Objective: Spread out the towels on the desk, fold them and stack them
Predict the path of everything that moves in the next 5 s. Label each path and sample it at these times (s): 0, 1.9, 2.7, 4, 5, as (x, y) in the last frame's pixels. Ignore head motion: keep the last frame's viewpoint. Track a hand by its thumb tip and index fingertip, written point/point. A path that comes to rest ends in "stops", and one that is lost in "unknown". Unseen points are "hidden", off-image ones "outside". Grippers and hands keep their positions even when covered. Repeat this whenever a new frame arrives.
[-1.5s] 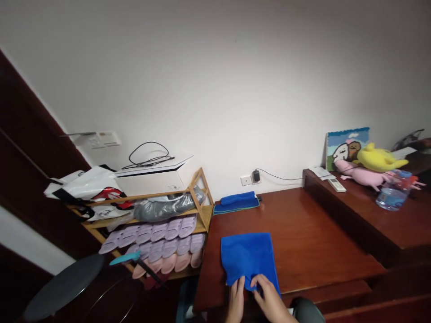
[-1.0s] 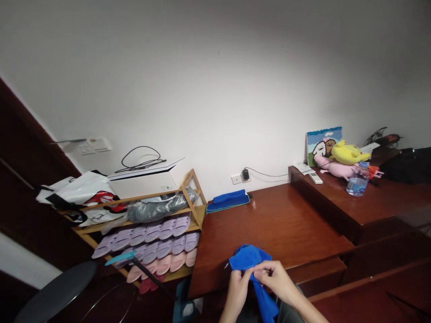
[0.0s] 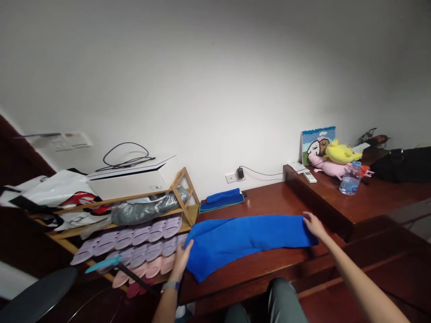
blue towel with white tag: (246, 237) (246, 233) (252, 246) (234, 272) (254, 249)
right hand: (305, 218)/(302, 215) (319, 221)/(314, 219) (261, 268)/(256, 262) (351, 243)/(339, 235) (293, 213)/(292, 210)

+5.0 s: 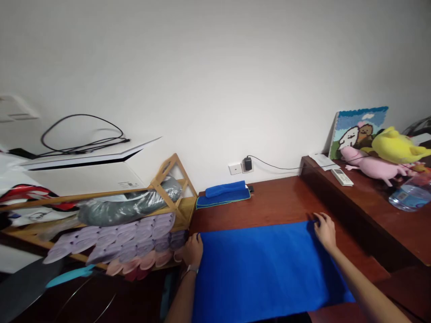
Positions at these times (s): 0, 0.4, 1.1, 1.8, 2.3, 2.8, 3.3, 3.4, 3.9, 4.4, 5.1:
left hand: (198, 235)/(199, 236) (197, 232)/(195, 233) (206, 244)/(206, 234) (207, 242)/(205, 230) (206, 242)/(203, 231) (207, 244)/(204, 232) (208, 245)/(204, 232) (209, 245)/(205, 232) (208, 244)/(205, 231) (191, 254)/(192, 244) (208, 284)/(210, 266)
right hand: (314, 222)/(311, 215) (301, 228)/(299, 219) (281, 224)/(280, 212) (290, 226)/(292, 216) (305, 220)/(308, 211) (308, 222)/(312, 213) (216, 245)/(219, 230) (218, 245)/(221, 231) (315, 223)/(319, 214) (305, 234)/(305, 221) (231, 277)/(230, 258)

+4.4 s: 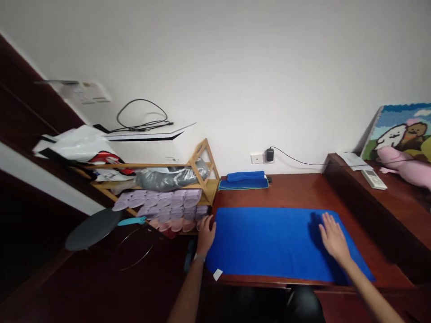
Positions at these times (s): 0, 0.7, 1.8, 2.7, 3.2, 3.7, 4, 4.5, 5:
left hand: (215, 222)/(215, 215) (228, 247)/(230, 234) (224, 230)/(225, 222) unknown
right hand: (320, 225)/(322, 214) (247, 246)/(247, 231) unknown

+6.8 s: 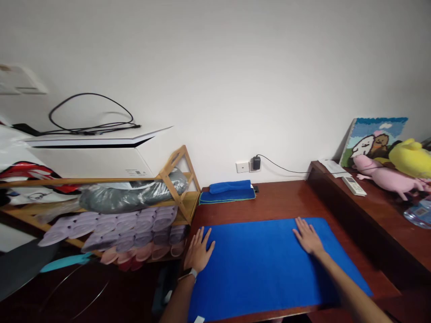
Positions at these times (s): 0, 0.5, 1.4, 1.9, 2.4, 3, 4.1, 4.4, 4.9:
blue towel with white tag: (269, 267) (269, 267) (268, 260) (271, 263) (253, 285) (218, 292) (217, 310) outside hidden
left hand: (212, 241)/(210, 228) (212, 241)/(209, 228) (375, 302)/(380, 295) (361, 287)/(367, 281) (282, 292)/(282, 287) outside/(189, 320) (164, 315)/(175, 302) (157, 290)/(169, 278) (203, 280)/(208, 256)
right hand: (295, 230)/(296, 219) (317, 226)/(321, 218) unknown

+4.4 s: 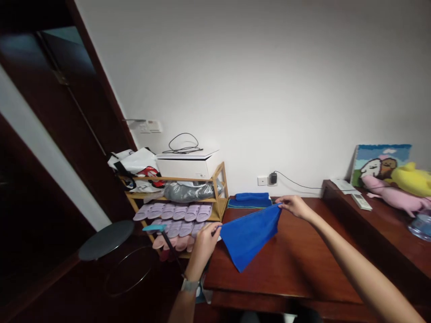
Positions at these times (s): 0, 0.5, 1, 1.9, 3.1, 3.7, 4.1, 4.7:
blue towel with white tag: (249, 235) (292, 255) (301, 244) (306, 239) (280, 253) stops
left hand: (219, 227)/(223, 226) (247, 211)/(246, 208) (253, 213)/(252, 210) (249, 224)/(249, 221) (270, 244)/(268, 233) (272, 254)/(271, 242) (272, 260)/(270, 252) (278, 253)/(277, 240)
right hand: (277, 206)/(275, 203) (330, 219)/(324, 216) (346, 227)/(341, 224) (364, 240)/(360, 237) (286, 237)/(288, 228) (290, 258)/(297, 248) (290, 242)/(290, 233) (295, 237)/(295, 229)

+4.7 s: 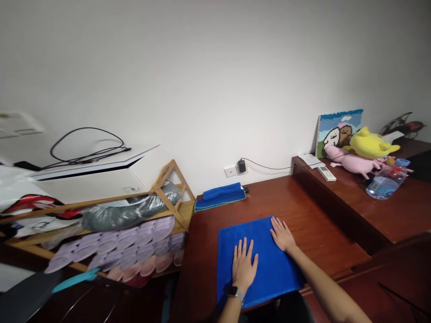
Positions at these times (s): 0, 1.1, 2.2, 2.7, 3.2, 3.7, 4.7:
left hand: (255, 255)/(253, 240) (227, 237)/(224, 228) (232, 238)/(226, 228) (232, 235)/(226, 225) (231, 236)/(226, 226) (269, 236)/(265, 223) (234, 243)/(229, 231)
right hand: (271, 229)/(271, 219) (272, 229)/(272, 218) (272, 229)/(273, 218) (271, 226)/(272, 216) (273, 231)/(272, 220) (272, 231)/(272, 220) (278, 249)/(278, 235)

